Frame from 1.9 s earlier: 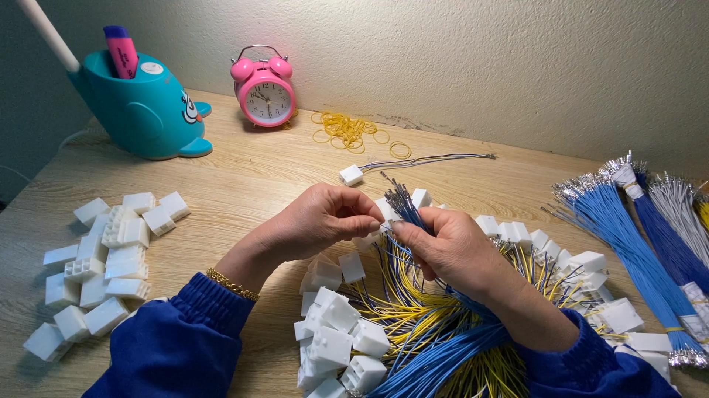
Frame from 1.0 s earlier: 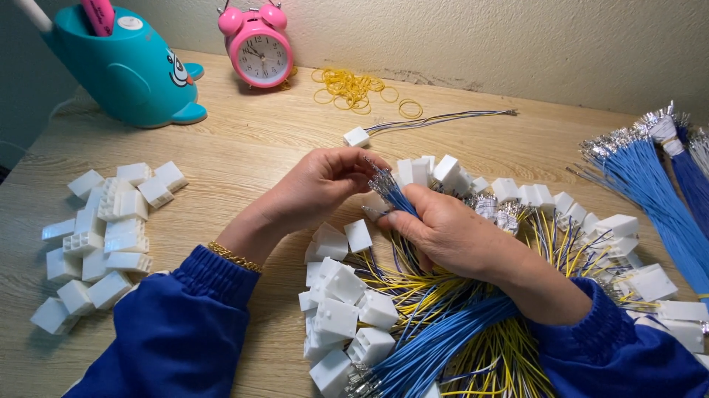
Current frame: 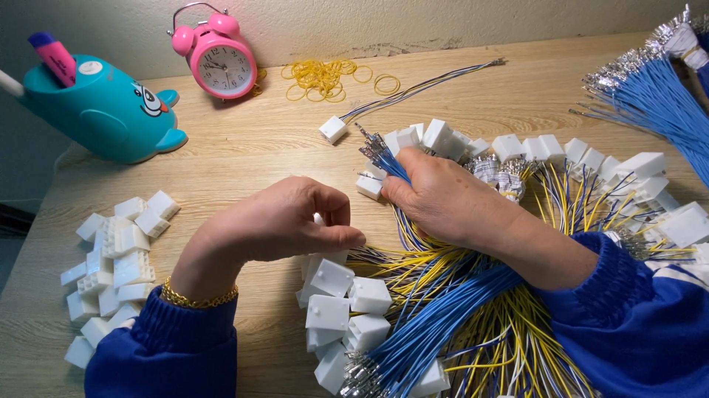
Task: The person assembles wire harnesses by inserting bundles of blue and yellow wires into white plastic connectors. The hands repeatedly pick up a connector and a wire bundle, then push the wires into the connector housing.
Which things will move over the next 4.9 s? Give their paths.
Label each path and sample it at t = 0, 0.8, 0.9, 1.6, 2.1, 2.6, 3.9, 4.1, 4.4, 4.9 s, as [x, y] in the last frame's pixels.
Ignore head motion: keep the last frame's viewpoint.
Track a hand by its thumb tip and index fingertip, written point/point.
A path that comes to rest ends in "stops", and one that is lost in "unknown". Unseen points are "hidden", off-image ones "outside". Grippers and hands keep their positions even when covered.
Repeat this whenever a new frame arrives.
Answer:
blue wire bundle with metal terminals: [389, 163] [387, 164] [389, 164] [389, 166] [386, 174] [387, 177] [383, 166] [383, 163] [390, 154] [389, 154]
white plastic connector: [320, 220] [334, 217] [334, 211] [349, 185] [351, 186] [360, 185] stops
left hand: [360, 240]/[342, 244] [344, 233]/[349, 221] [346, 228]/[353, 210] [345, 180]/[357, 166] [343, 183]/[359, 174] [358, 176]/[364, 169] [360, 166]/[360, 156] [360, 165]/[362, 163] stops
right hand: [382, 173]/[403, 189] [389, 173]/[401, 185] [390, 175]/[401, 186] [380, 185]/[390, 194] [377, 195]/[387, 200] [373, 191]/[391, 198] [375, 189]/[387, 198] [373, 184]/[382, 191] [378, 170]/[385, 185] [378, 173]/[386, 180]

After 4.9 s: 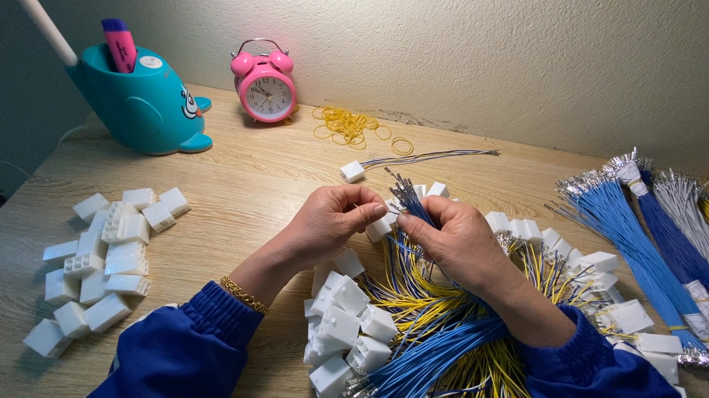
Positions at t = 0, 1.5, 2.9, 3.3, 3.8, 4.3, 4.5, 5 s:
blue wire bundle with metal terminals: [413, 206] [394, 241] [400, 230] stops
white plastic connector: [348, 263] [352, 265] [358, 242] [356, 243] [358, 240] [361, 241] stops
left hand: [385, 209]/[386, 211] [342, 252]/[365, 259] [353, 256]/[363, 241] [348, 261]/[358, 241] [353, 260]/[361, 239] [356, 260]/[362, 241] [356, 256]/[361, 236] [360, 258]/[363, 234]
right hand: [401, 219]/[405, 226] [386, 249]/[391, 264] [394, 245]/[405, 260] [394, 246]/[405, 263] [398, 249]/[407, 265] [396, 246]/[403, 263] stops

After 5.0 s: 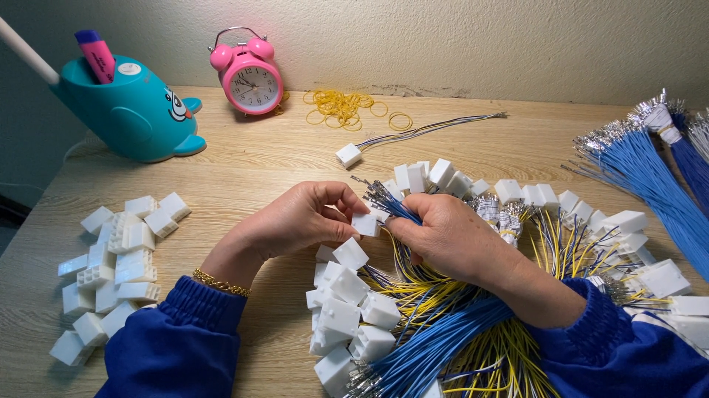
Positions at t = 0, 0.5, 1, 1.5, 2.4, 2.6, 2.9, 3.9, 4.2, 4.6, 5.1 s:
blue wire bundle with metal terminals: [395, 207] [398, 204] [395, 205] [399, 194] [402, 197] [398, 208] [391, 213] [416, 183] [421, 179] [417, 181] [414, 183]
white plastic connector: [364, 223] [368, 221] [370, 219] [374, 207] [385, 199] [379, 209] [381, 207] [389, 198] stops
white plastic connector: [350, 254] [350, 254] [350, 254] [350, 254] [350, 254] [350, 254] [350, 254] [340, 260] [342, 239] [340, 228] [354, 211]
left hand: [360, 243]/[363, 219] [363, 241]/[366, 215] [364, 239]/[367, 213] [366, 220]/[376, 197] [376, 211]/[375, 206] [365, 200]/[377, 191] [357, 181]/[383, 179] [349, 271]/[357, 262] [351, 262]/[343, 272] [352, 236]/[345, 216] [346, 216]/[355, 209]
right hand: [390, 224]/[399, 241] [388, 218]/[401, 235] [388, 220]/[396, 234] [384, 214]/[390, 222] [392, 222]/[400, 223] [387, 225]/[394, 239] [385, 230]/[397, 253] [409, 194]/[415, 221] [414, 186]/[421, 212] [408, 193]/[419, 217] [407, 195]/[410, 218]

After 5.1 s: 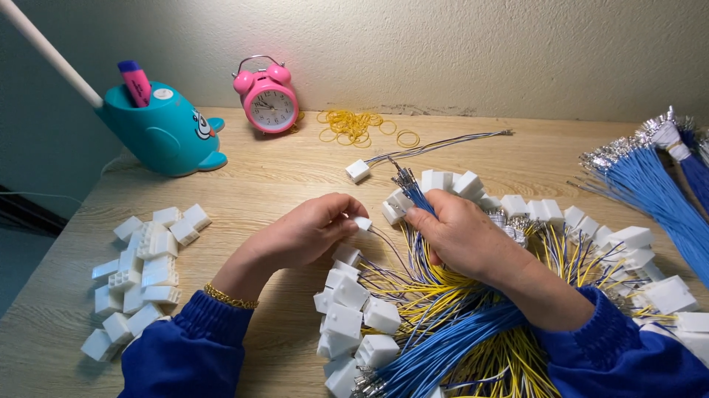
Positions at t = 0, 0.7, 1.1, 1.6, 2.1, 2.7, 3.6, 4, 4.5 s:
blue wire bundle with metal terminals: [418, 197] [407, 213] [405, 213] [401, 212] [402, 210] [407, 201] [404, 206] [434, 194] [415, 214]
white plastic connector: [362, 223] [374, 220] [378, 223] [388, 225] [390, 221] [385, 217] [385, 230] [386, 223] [386, 223]
left hand: [355, 227]/[364, 220] [370, 204]/[378, 208] [376, 203]/[378, 209] [386, 208]/[385, 211] [383, 207]/[383, 209] [384, 207]/[382, 191] [392, 213]/[391, 211] [388, 215]/[388, 215] [385, 214]/[385, 214]
right hand: [411, 208]/[414, 229] [395, 227]/[407, 238] [397, 223]/[408, 236] [393, 227]/[402, 238] [397, 228]/[406, 237] [399, 222]/[406, 229] [391, 221]/[397, 232] [408, 220]/[419, 221] [398, 234]/[401, 233]

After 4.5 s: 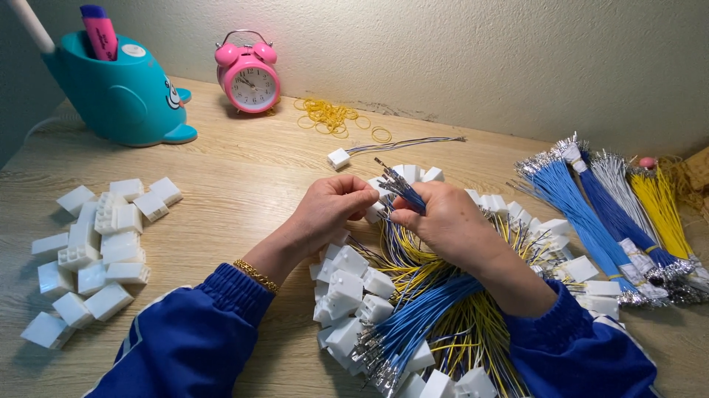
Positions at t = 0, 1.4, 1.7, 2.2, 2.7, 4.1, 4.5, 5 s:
blue wire bundle with metal terminals: [410, 196] [395, 198] [396, 196] [398, 202] [396, 201] [398, 204] [396, 202] [394, 199]
white plastic connector: [345, 231] [345, 231] [345, 231] [345, 231] [355, 222] [368, 210] [371, 209] [374, 210]
left hand: [379, 197]/[377, 197] [351, 190]/[358, 173] [368, 203]/[370, 203] [359, 219]/[365, 207] [352, 216]/[358, 215] [366, 207]/[364, 203] [371, 203]/[368, 199] [372, 205]/[370, 199]
right hand: [394, 213]/[395, 213] [390, 208]/[394, 229] [392, 205]/[395, 226] [394, 214]/[392, 216] [396, 210]/[396, 221] stops

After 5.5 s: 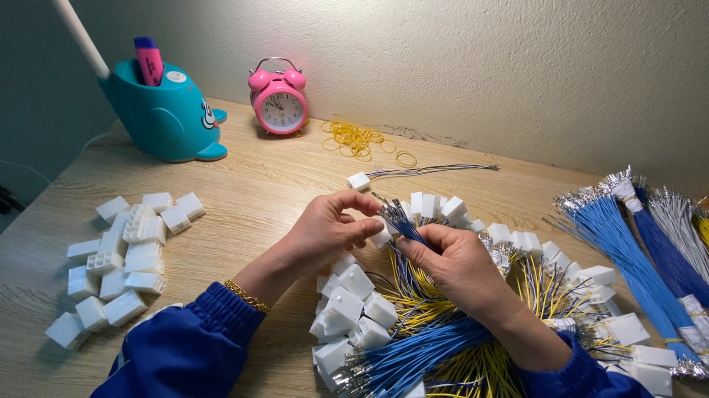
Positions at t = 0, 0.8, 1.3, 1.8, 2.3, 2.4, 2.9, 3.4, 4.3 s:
blue wire bundle with metal terminals: [407, 229] [414, 224] [420, 218] [417, 224] [420, 224] [426, 223] [431, 229] [408, 243] [409, 235]
left hand: [380, 230]/[379, 215] [386, 227]/[386, 224] [390, 235]/[390, 225] [395, 238]/[390, 234] [394, 239]/[389, 229] [393, 240]/[392, 227] [387, 236]/[392, 227] [359, 259]/[364, 263] [366, 261]/[370, 269]
right hand: [403, 244]/[406, 256] [402, 237]/[403, 239] [410, 234]/[408, 239] [403, 234]/[405, 237] [406, 231]/[408, 244] [409, 235]/[412, 243] [409, 235]/[411, 243] [401, 249]/[398, 258] [407, 243]/[412, 250]

